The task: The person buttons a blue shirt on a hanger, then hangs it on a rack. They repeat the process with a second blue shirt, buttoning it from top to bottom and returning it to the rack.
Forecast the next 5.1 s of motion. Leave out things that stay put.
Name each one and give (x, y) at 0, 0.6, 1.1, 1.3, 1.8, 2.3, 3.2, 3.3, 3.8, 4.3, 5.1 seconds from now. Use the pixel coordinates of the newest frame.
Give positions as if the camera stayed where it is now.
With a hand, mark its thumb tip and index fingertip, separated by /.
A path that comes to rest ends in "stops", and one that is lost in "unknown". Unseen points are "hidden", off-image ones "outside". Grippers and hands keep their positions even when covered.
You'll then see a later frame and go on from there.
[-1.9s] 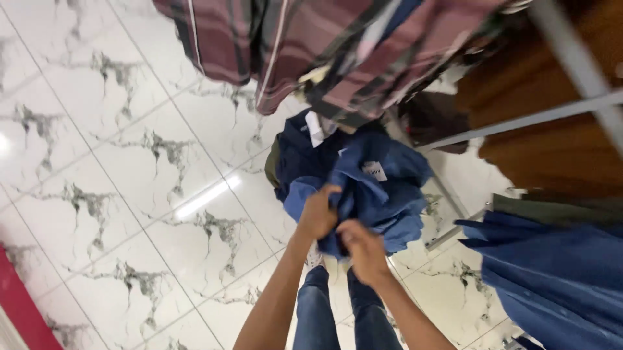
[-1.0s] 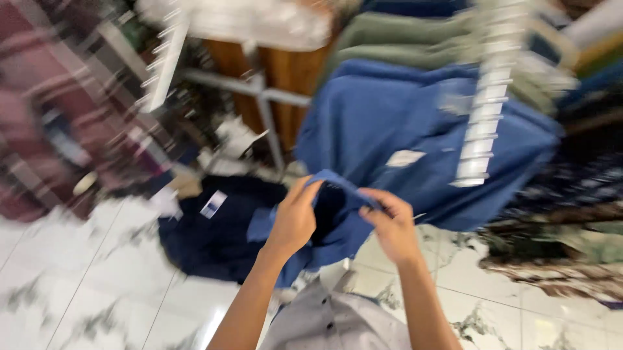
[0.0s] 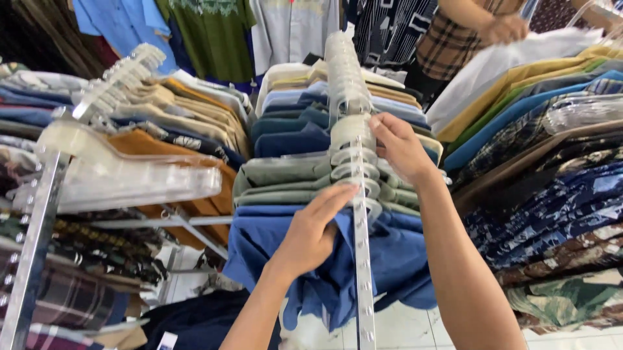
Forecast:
blue button-up shirt: (326, 272) (328, 267) (344, 293) (359, 311) (397, 349) outside outside outside outside outside outside
clear plastic hanger: (378, 160) (404, 147) (471, 197) (525, 244) outside outside outside outside outside outside outside
left hand: (330, 217)/(361, 191) (331, 204)/(362, 195) (323, 239)/(335, 212) (333, 285)/(340, 282) (388, 307)/(390, 296) (351, 333)/(361, 342) outside outside outside outside outside
right hand: (377, 122)/(367, 128) (384, 93)/(382, 100) (455, 140)/(457, 138) (509, 183)/(501, 182) (596, 314)/(589, 327) outside outside outside outside outside outside

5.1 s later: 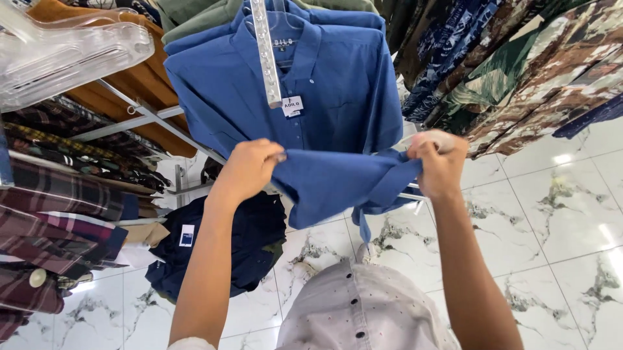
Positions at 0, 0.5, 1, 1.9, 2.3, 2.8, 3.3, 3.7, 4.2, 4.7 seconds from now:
blue button-up shirt: (341, 183) (320, 199) (301, 209) (303, 204) (301, 201) (298, 195) (311, 196) (318, 181) (298, 168) (297, 159)
clear plastic hanger: (409, 180) (333, 196) (321, 208) (273, 191) (276, 187) (255, 179) (260, 178) (293, 149) (273, 138) (260, 128)
left hand: (278, 156)/(285, 159) (305, 190)/(321, 175) (273, 197)/(294, 191) (245, 201)/(255, 185) (245, 195)/(253, 183) (238, 187)/(249, 182) (257, 181)/(266, 185) (269, 150)/(279, 150) (252, 152)/(259, 135) (261, 147)/(258, 130)
right hand: (413, 138)/(412, 156) (366, 158)/(358, 168) (340, 197)/(331, 183) (391, 164)/(384, 153) (385, 170)/(380, 159) (377, 149)/(375, 137) (414, 183)/(414, 187) (439, 150)/(421, 158) (404, 123)/(405, 121) (329, 174)/(351, 144)

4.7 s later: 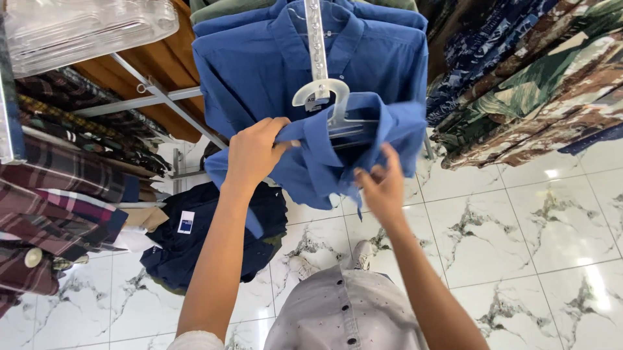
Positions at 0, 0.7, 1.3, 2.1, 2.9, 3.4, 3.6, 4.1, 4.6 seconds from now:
blue button-up shirt: (326, 156) (323, 164) (324, 166) (321, 165) (321, 160) (334, 167) (332, 167) (328, 164) (331, 169)
clear plastic hanger: (336, 124) (321, 119) (323, 128) stops
left hand: (292, 140)/(291, 122) (251, 135)/(251, 134) (213, 185)/(214, 185) (290, 193)/(289, 182) (311, 174)/(315, 172) (331, 201)/(330, 195) (333, 195)/(330, 203) (335, 190)/(332, 193) (327, 215)/(331, 216)
right hand: (356, 173)/(381, 144) (383, 132)/(382, 109) (409, 146)/(418, 148) (401, 203)/(410, 207) (344, 162)/(337, 164) (362, 176)/(353, 174) (368, 185)/(377, 191) (347, 209)/(346, 208) (350, 196)/(345, 195)

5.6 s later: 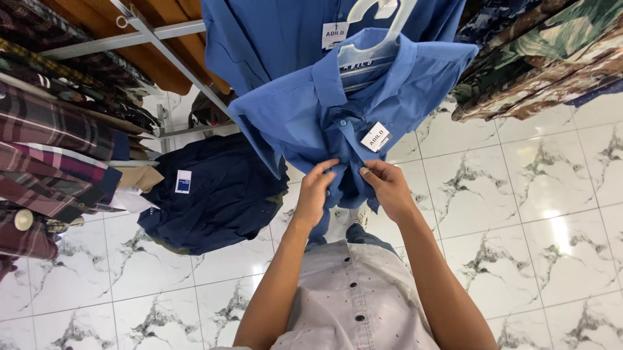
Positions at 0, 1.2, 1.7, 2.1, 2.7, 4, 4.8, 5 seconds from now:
blue button-up shirt: (349, 122) (358, 157) (363, 162) (357, 158) (354, 156) (352, 156) (352, 149) (354, 151)
left hand: (331, 176)/(337, 161) (359, 217)/(356, 184) (339, 201)/(337, 196) (378, 228)/(332, 186) (332, 179)/(314, 167) (368, 231)/(359, 215) (358, 229)/(361, 218) (363, 227)/(364, 216)
right hand: (358, 169)/(355, 169) (377, 212)/(386, 170) (367, 207)/(367, 208) (363, 191)/(363, 192) (389, 195)/(396, 209) (361, 241)/(356, 229) (381, 225)/(382, 205) (380, 227)/(379, 209)

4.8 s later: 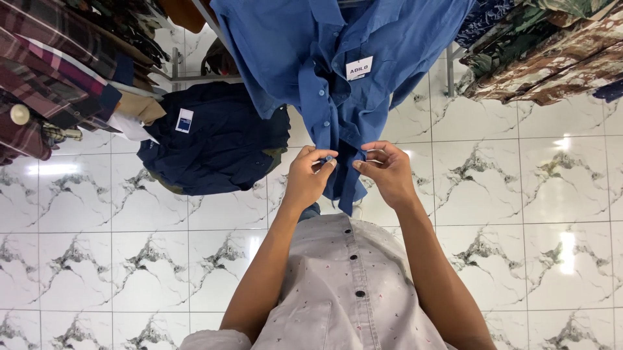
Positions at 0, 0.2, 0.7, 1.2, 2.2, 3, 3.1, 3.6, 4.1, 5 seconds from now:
left hand: (331, 163)/(337, 154) (337, 162)/(341, 152) (344, 159)/(346, 153) (343, 158)/(344, 153) (344, 157)/(346, 153) (341, 154)/(338, 155) (339, 154)/(339, 156) (339, 151)/(337, 153) (335, 151)/(328, 155) (336, 151)/(318, 136)
right hand: (358, 168)/(363, 148) (355, 167)/(358, 150) (354, 165)/(354, 150) (352, 160)/(355, 146) (339, 159)/(351, 144) (352, 154)/(349, 153) (350, 154)/(348, 153) (349, 155)/(348, 150) (348, 157)/(349, 149) (342, 169)/(338, 166)

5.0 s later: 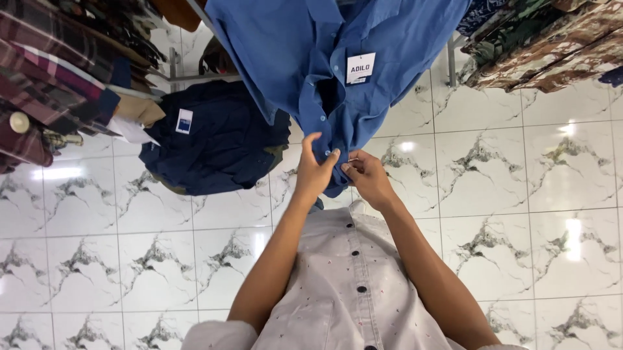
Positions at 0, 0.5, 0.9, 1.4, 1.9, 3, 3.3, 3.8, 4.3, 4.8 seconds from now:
left hand: (338, 148)/(319, 133) (344, 155)/(347, 149) (349, 160)/(351, 149) (346, 157)/(347, 148) (344, 158)/(344, 150) (340, 158)/(342, 153) (344, 153)/(343, 151) (341, 148)/(341, 147) (337, 147)/(339, 148) (342, 149)/(342, 152)
right hand: (344, 166)/(340, 163) (340, 164)/(347, 153) (360, 154)/(353, 156) (355, 165)/(353, 160) (349, 162)/(349, 156) (345, 165)/(346, 154) (346, 161)/(345, 152) (345, 157)/(345, 150) (345, 155)/(344, 148) (349, 155)/(349, 148)

